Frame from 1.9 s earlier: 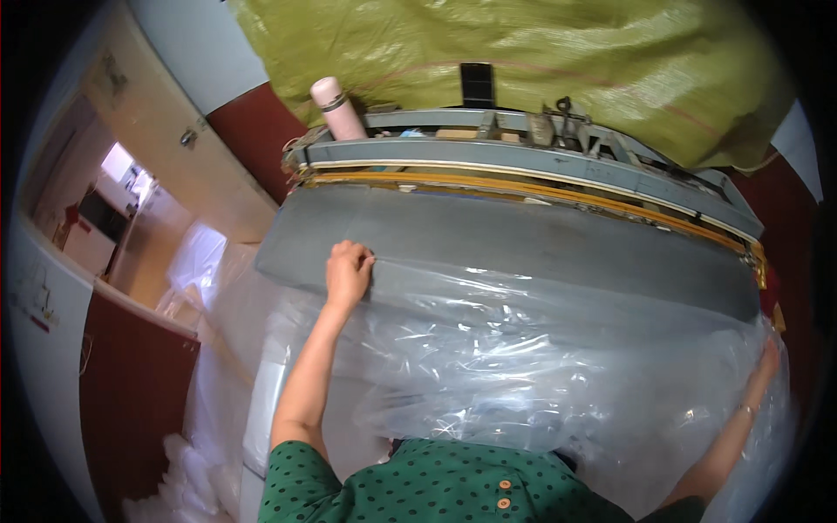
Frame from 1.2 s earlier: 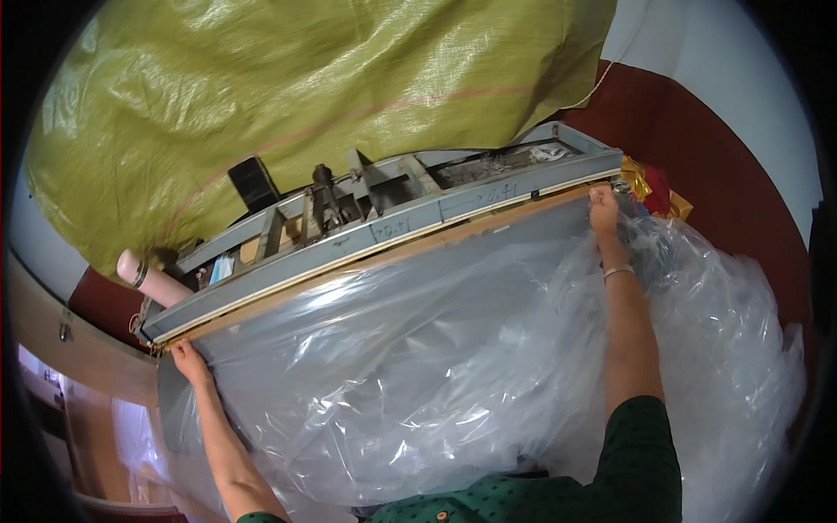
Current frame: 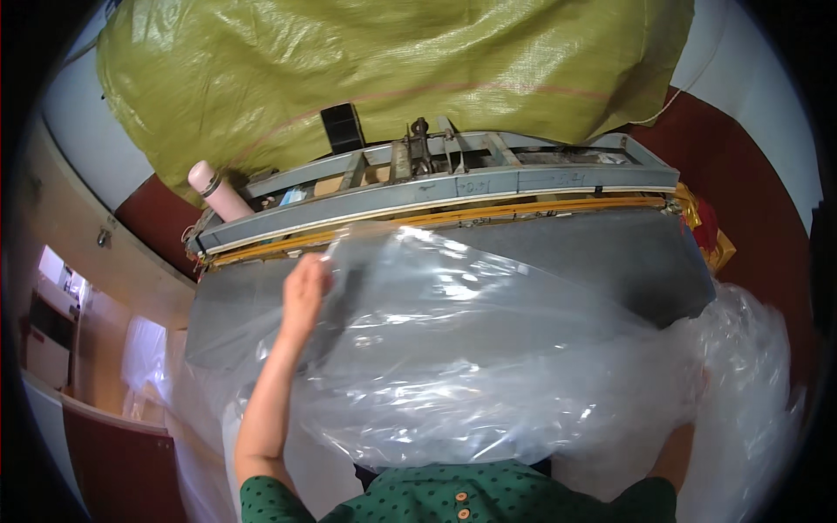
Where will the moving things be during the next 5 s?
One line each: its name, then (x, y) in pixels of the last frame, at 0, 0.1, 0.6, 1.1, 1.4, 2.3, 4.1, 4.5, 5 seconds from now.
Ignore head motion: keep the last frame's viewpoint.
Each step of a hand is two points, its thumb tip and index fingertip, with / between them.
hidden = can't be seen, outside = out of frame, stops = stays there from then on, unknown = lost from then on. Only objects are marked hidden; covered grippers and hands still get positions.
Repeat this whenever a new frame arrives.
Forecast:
large clear plastic sheet: (484, 360) (479, 366) (475, 391) (403, 413) (417, 398) (510, 370) (535, 394) (479, 389) (451, 413)
left hand: (322, 264)/(329, 269) (362, 264)/(368, 273) (384, 300)/(369, 298) (336, 318)/(318, 315) (362, 296)/(345, 276) (304, 274)/(310, 259) (450, 450)/(471, 419) (365, 487)/(371, 460) (188, 401)/(194, 397)
right hand: (691, 362)/(694, 362) (671, 387)/(674, 388) (656, 262)/(658, 256) (350, 305)/(355, 309) (393, 266)/(388, 269) (690, 256)/(691, 260) (693, 252)/(693, 256) stops

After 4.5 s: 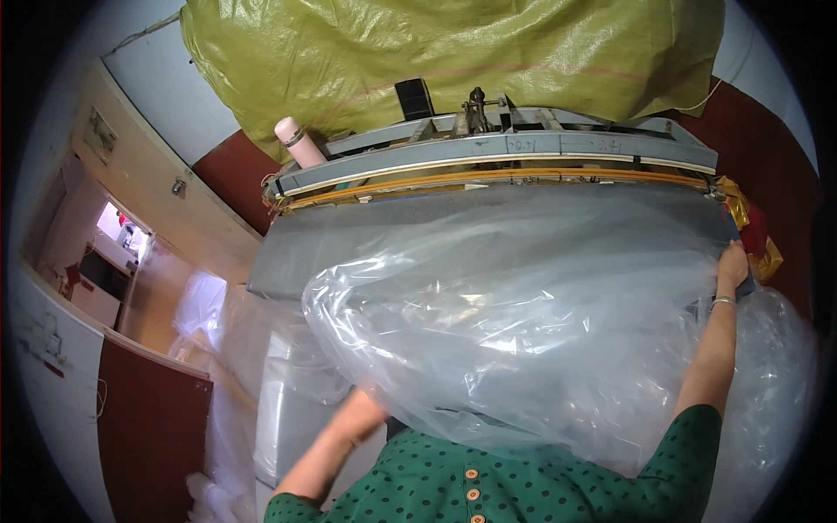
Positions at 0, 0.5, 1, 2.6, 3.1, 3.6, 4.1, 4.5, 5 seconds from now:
large clear plastic sheet: (517, 333) (486, 346) (471, 352) (538, 301) (520, 280) (512, 281) (459, 292) (493, 315) (504, 309)
left hand: (388, 395)/(401, 376) (245, 308)/(252, 307) (276, 301)/(279, 291) (347, 193)/(348, 198) (324, 196)/(324, 204) (319, 202)/(316, 202) (293, 226)/(287, 224) (288, 302)/(286, 292) (357, 371)/(362, 365)
right hand: (734, 242)/(736, 246) (738, 244)/(739, 249) (742, 247)/(745, 254) (760, 227)/(760, 231) (695, 185)/(697, 192) (710, 202)/(713, 201) (486, 180)/(492, 170) (629, 228)/(636, 232) (659, 242)/(666, 249)

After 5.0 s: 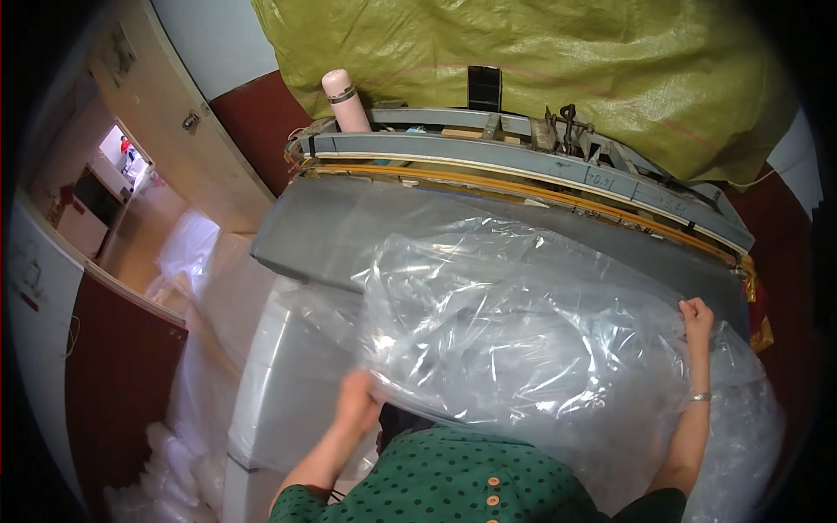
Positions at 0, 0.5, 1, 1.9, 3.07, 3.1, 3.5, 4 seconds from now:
large clear plastic sheet: (536, 340) (509, 328) (506, 326) (519, 344) (535, 318) (536, 316) (536, 306) (531, 308)
left hand: (368, 375)/(374, 369) (315, 233)/(315, 221) (317, 225)/(320, 223) (403, 218)/(400, 216) (375, 176)/(378, 183) (375, 179)/(377, 186) (383, 169)/(380, 176) (377, 179)/(370, 173)
right hand: (683, 303)/(687, 312) (685, 301)/(689, 310) (687, 301)/(690, 309) (704, 376)/(707, 383) (709, 263)/(706, 268) (705, 260)/(703, 265) (701, 249)/(703, 255) (700, 257)/(700, 259)

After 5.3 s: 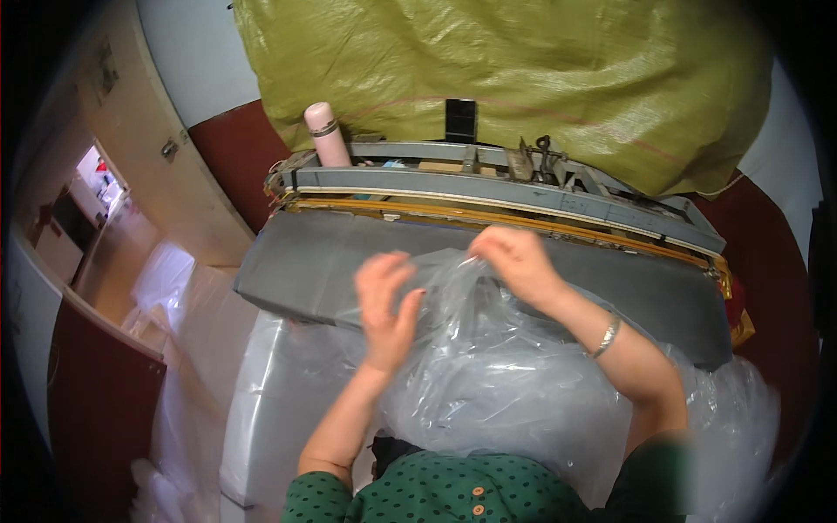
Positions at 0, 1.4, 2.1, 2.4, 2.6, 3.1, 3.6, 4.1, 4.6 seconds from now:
large clear plastic sheet: (504, 373) (535, 352) (575, 373) (572, 378) (555, 377) (550, 363) (510, 372) (533, 363) (561, 371)
left hand: (423, 284)/(408, 259) (295, 237)/(303, 238) (535, 415)/(540, 428) (402, 359)/(423, 300) (476, 445)/(470, 411) (231, 167)/(231, 173) (375, 276)/(373, 246) (429, 246)/(423, 245) (456, 235)/(449, 233)
right hand: (478, 250)/(473, 248) (717, 318)/(718, 326) (711, 308)/(711, 317) (712, 311)/(712, 319) (710, 308)/(710, 315) (710, 308)/(709, 317) (714, 314)/(715, 323) (725, 321)/(721, 327) (762, 326)/(758, 334)

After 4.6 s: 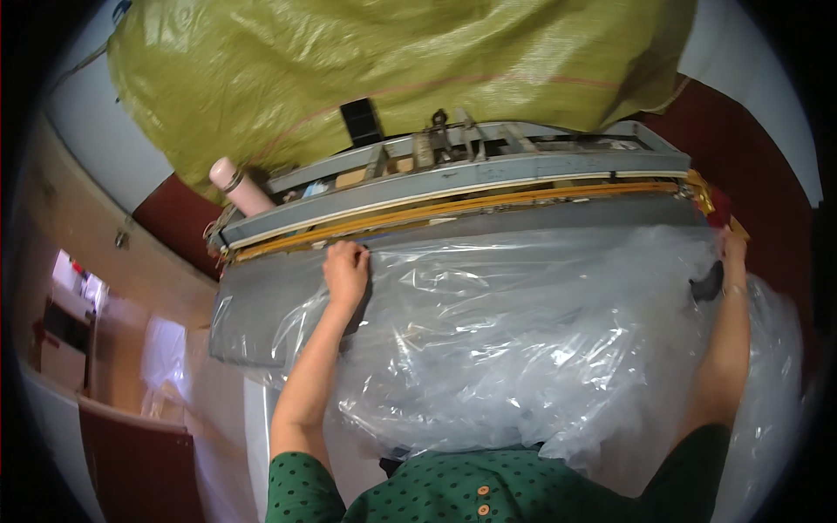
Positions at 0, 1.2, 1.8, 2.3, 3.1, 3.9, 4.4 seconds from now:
large clear plastic sheet: (523, 346) (518, 394) (504, 331) (489, 310) (459, 323) (450, 338) (445, 339)
left hand: (365, 252)/(358, 251) (348, 304)/(346, 313) (278, 256)/(283, 264) (280, 245)/(279, 257) (284, 264)/(281, 266) (243, 383)/(234, 373) (217, 360)/(218, 342)
right hand: (727, 226)/(725, 235) (635, 368)/(632, 373) (639, 197)/(637, 205) (628, 185)/(631, 191) (601, 141)/(605, 137) (597, 252)/(605, 255) (599, 255)/(607, 258)

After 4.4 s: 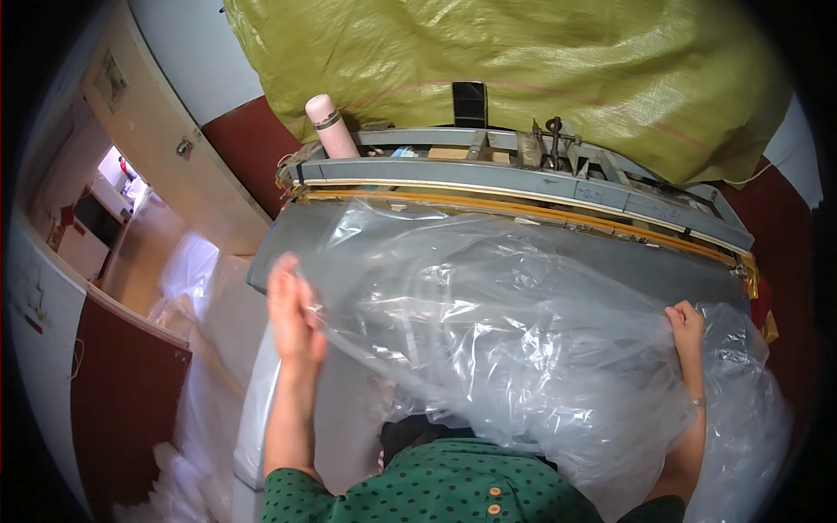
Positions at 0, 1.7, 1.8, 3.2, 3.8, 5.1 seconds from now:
large clear plastic sheet: (517, 333) (537, 388) (537, 388) (523, 326) (530, 342) (433, 378)
left hand: (291, 277)/(297, 260) (460, 247)/(457, 236) (459, 246)/(457, 234) (335, 201)/(334, 202) (368, 232)/(368, 233) (367, 355)/(367, 325)
right hand: (671, 310)/(677, 315) (697, 441)/(695, 446) (699, 441)/(697, 446) (697, 250)/(697, 252) (710, 314)/(714, 316) (388, 270)/(394, 274)

